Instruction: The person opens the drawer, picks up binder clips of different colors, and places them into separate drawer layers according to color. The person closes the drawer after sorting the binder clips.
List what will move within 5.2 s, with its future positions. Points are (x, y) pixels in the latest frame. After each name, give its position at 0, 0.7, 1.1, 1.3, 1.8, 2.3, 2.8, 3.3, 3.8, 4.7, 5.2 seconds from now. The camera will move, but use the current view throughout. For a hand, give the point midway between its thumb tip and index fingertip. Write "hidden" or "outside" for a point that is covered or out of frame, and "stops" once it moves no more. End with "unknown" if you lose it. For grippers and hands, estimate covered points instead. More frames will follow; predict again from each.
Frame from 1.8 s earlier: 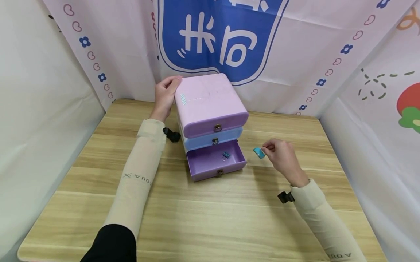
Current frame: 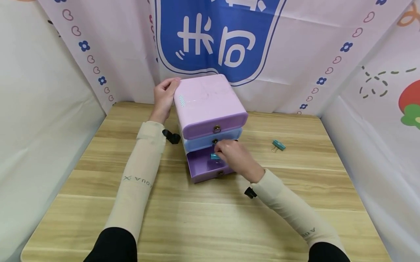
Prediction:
teal binder clip: (215, 156) (211, 162) (213, 166) stops
teal binder clip: (279, 146) (279, 146) (279, 146) (279, 146) (279, 146) (279, 146) (279, 146) (275, 143) (276, 143) (260, 144) (244, 149)
right hand: (209, 153) (204, 160) (210, 160) (216, 158) (237, 154) (259, 148) (270, 145) (270, 144) (273, 138) (258, 140) (241, 145)

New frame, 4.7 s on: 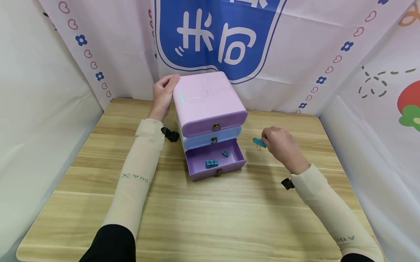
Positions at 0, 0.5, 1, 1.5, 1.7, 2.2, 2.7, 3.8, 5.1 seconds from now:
teal binder clip: (259, 143) (243, 148) (224, 151) (202, 159) (198, 160) stops
right hand: (257, 138) (241, 143) (222, 147) (201, 153) (196, 154) (192, 155) (198, 158) (218, 175) (213, 169)

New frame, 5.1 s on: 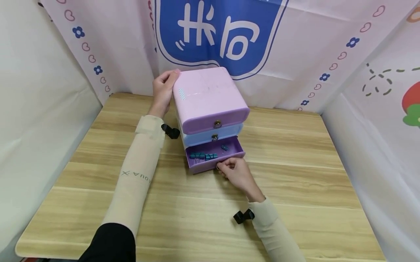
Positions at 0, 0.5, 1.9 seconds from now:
purple plastic drawer: (215, 157) (214, 153) (210, 147)
right hand: (213, 167) (210, 160) (206, 150)

